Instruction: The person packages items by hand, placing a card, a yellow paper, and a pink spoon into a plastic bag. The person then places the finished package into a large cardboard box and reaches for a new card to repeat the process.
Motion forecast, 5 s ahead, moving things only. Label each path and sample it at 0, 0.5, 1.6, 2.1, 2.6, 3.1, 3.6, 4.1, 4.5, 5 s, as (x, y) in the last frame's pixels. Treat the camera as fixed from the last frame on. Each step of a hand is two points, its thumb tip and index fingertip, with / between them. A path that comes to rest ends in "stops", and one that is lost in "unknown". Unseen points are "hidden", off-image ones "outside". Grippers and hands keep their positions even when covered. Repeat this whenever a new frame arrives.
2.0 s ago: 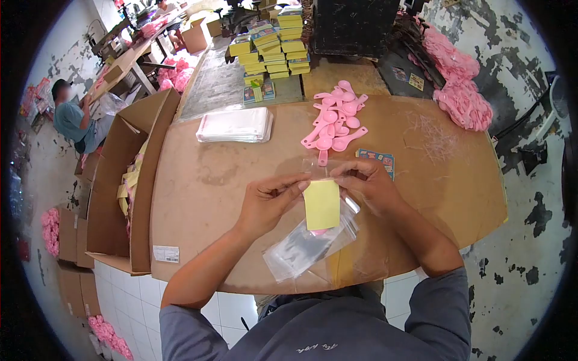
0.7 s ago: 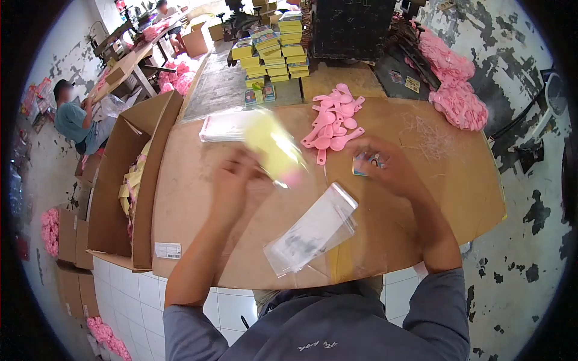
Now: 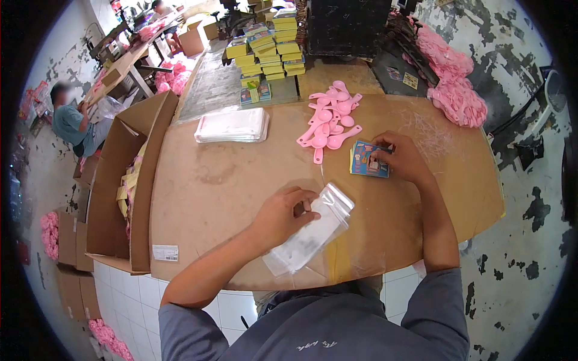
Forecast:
clear plastic bag: (309, 229) (293, 220) (314, 218) (315, 207) (298, 200) (293, 197) (303, 210) (303, 213) (298, 229) (309, 215)
blue picture card with yellow back: (371, 159) (345, 218) (343, 180) (324, 193) (300, 201) (297, 200) (303, 211) (307, 212) (307, 227) (321, 206)
pink plastic spoon: (343, 137) (343, 137) (343, 137) (343, 137) (342, 137) (340, 153) (334, 175) (312, 207) (304, 226) (317, 198)
left hand: (318, 218)/(315, 203) (300, 193)/(298, 184) (312, 202)/(305, 167) (309, 200)/(302, 167) (300, 186)/(297, 165) (296, 183)/(298, 168) (307, 197)/(310, 184) (311, 199)/(317, 189) (311, 207)/(322, 194) (319, 221)/(322, 183)
right hand: (376, 156)/(375, 147) (348, 215)/(343, 210) (347, 176)/(344, 165) (335, 186)/(331, 172) (357, 137)/(351, 128) (358, 148)/(351, 143) (350, 167)/(342, 164) (326, 198)/(306, 160) (332, 208)/(317, 198) (340, 188)/(333, 180)

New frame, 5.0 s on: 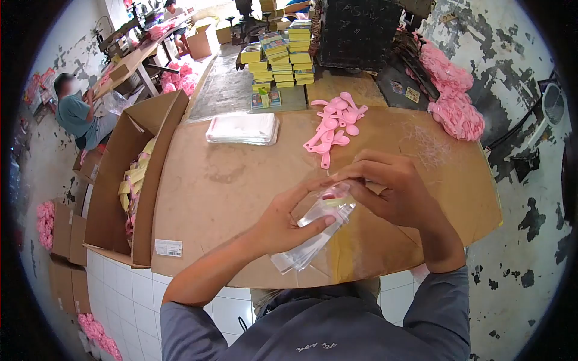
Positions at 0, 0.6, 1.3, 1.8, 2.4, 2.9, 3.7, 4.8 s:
clear plastic bag: (334, 198) (322, 209) (314, 206) (314, 196) (312, 192) (306, 186) (318, 189) (320, 197)
blue picture card with yellow back: (335, 199) (323, 219) (315, 216) (314, 204) (311, 200) (306, 195) (317, 195) (321, 202)
pink plastic spoon: (331, 193) hidden hidden (313, 227) hidden hidden hidden hidden
left hand: (329, 216)/(333, 182) (316, 194)/(324, 176) (313, 195)/(315, 174) (303, 177)/(306, 161) (297, 170)/(308, 177) (291, 166)/(301, 173) (305, 177)/(311, 171) (296, 168)/(299, 150)
right hand: (351, 185)/(345, 177) (338, 174)/(339, 157) (355, 146)/(357, 140) (435, 136)/(432, 121) (428, 136)/(428, 126) (417, 125)/(406, 120) (332, 191)/(328, 170) (334, 194)/(330, 181)

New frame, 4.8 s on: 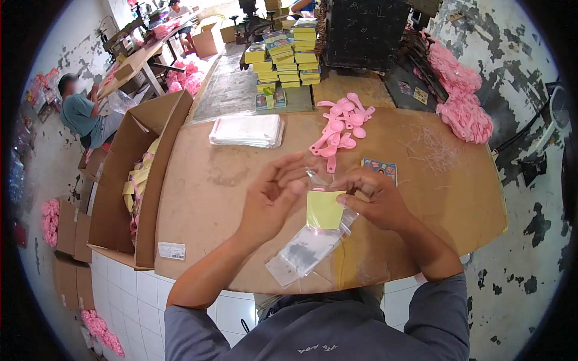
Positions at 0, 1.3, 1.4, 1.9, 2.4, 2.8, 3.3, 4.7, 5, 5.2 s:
clear plastic bag: (324, 205) (330, 209) (331, 207) (312, 181) hidden hidden hidden hidden hidden hidden
blue picture card with yellow back: (325, 209) (330, 208) (331, 205) (312, 178) hidden hidden hidden hidden hidden hidden
pink plastic spoon: hidden (330, 233) (330, 232) (320, 210) hidden hidden hidden hidden hidden hidden
clear plastic bag: (308, 245) (308, 245) (308, 245) (308, 245) (308, 245) (318, 236) (319, 234) (300, 228) (299, 213) (316, 207)
blue picture card with yellow back: (381, 170) (381, 170) (381, 170) (380, 173) (380, 174) (381, 170) (367, 188) (332, 229) (336, 225) (346, 186)
left hand: (300, 176)/(303, 157) (314, 196)/(320, 183) (314, 195)/(319, 182) (300, 191)/(301, 179) (304, 193)/(297, 178) (321, 225)/(314, 209) (317, 215)/(314, 209) (303, 203)/(305, 195) (297, 184)/(296, 170) (297, 182)/(295, 161)
right hand: (339, 202)/(335, 188) (345, 192)/(340, 181) (344, 191)/(337, 172) (357, 183)/(349, 164) (388, 175)/(387, 158) (388, 169)/(388, 159) (374, 185)/(372, 180) (342, 227)/(331, 217) (343, 221)/(336, 211) (355, 187)/(352, 174)

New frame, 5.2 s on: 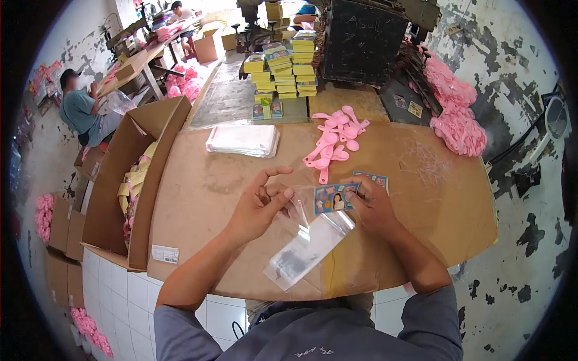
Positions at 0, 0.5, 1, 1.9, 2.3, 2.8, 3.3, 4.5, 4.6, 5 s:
clear plastic bag: (305, 217) (310, 228) (314, 223) (290, 221) (300, 222) (285, 221) (288, 225) (271, 251) (265, 253) (279, 260)
blue picture card with yellow back: (336, 198) (339, 188) (318, 217) (294, 223) (295, 221) (292, 223) (296, 227) (301, 237) (298, 240) (299, 244)
pink plastic spoon: hidden hidden hidden hidden (327, 167) (326, 186) (299, 219) (296, 255) (291, 262) (286, 264)
left hand: (290, 193)/(289, 171) (302, 209)/(299, 178) (313, 225)/(315, 188) (299, 201)/(302, 182) (301, 201)/(304, 186) (298, 202)/(303, 190) (302, 208)/(310, 203) (300, 211)/(305, 195) (299, 211)/(302, 193) (302, 220)/(303, 200)
right hand: (346, 198)/(344, 186) (351, 191)/(352, 173) (334, 205)/(330, 193) (335, 169)/(329, 156) (335, 166)/(328, 159) (338, 187)/(323, 177) (318, 208)/(296, 196) (329, 191)/(325, 175) (323, 193)/(321, 179) (318, 197)/(315, 187)

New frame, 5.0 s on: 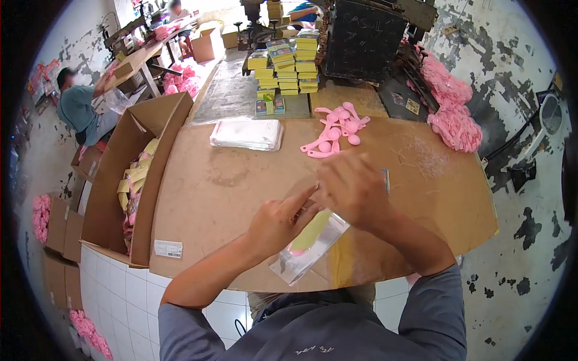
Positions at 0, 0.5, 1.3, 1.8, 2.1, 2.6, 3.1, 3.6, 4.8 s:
clear plastic bag: (309, 230) (318, 210) (322, 201) (325, 207) (327, 209) (327, 210) (325, 212) (324, 212) hidden
blue picture card with yellow back: (310, 230) (320, 216) (323, 205) (325, 207) (327, 208) (327, 209) (325, 211) (324, 211) hidden
pink plastic spoon: (296, 251) (306, 242) (321, 229) (323, 230) (329, 230) (323, 232) (323, 235) (321, 236) hidden
clear plastic bag: hidden (310, 244) (310, 244) (310, 244) (310, 244) (310, 244) (310, 244) (310, 244) (318, 234)
left hand: (310, 208)/(312, 188) (310, 193)/(313, 175) (310, 187)/(314, 178) (308, 193)/(312, 185) (308, 197)/(314, 191) (306, 194)/(314, 190) (309, 196)/(314, 189) (306, 192)/(313, 187) (312, 218)/(309, 205)
right hand: (327, 184)/(325, 174) (437, 139)/(433, 134) (332, 194)/(324, 179) (340, 189)/(334, 185) (343, 190)/(335, 186) (345, 193)/(336, 189) (341, 197)/(335, 190) (340, 197)/(335, 187) (377, 183)/(375, 166)

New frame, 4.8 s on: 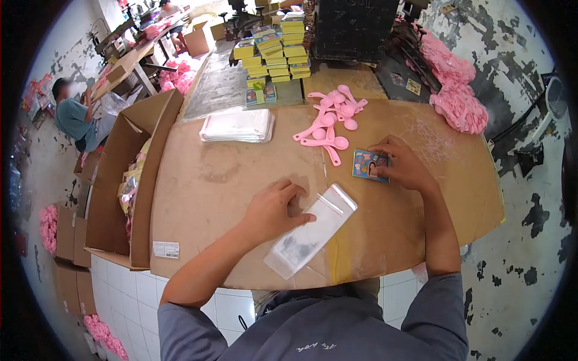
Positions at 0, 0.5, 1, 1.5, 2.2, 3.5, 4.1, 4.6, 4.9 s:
clear plastic bag: (311, 231) (305, 224) (310, 224) (299, 222) (319, 216) (306, 219) (300, 203) stops
blue picture card with yellow back: (371, 165) (373, 165) (373, 160) (333, 222) (340, 189) (304, 222) (299, 209) stops
pink plastic spoon: (326, 143) (326, 143) (326, 143) (326, 143) hidden hidden (315, 143) (320, 154) (328, 157)
left hand: (306, 212)/(302, 198) (304, 207)/(301, 198) (307, 205)/(308, 196) (306, 197)/(302, 192) (313, 203)/(309, 176) (311, 205)/(309, 176) (302, 192)/(303, 171) stops
right hand: (376, 171)/(374, 153) (381, 155)/(379, 150) (386, 146)/(384, 140) (343, 212)/(336, 207) (346, 183)/(342, 168) (326, 212)/(319, 202) (327, 149)/(318, 140) (326, 153)/(315, 146) (333, 157)/(321, 126)

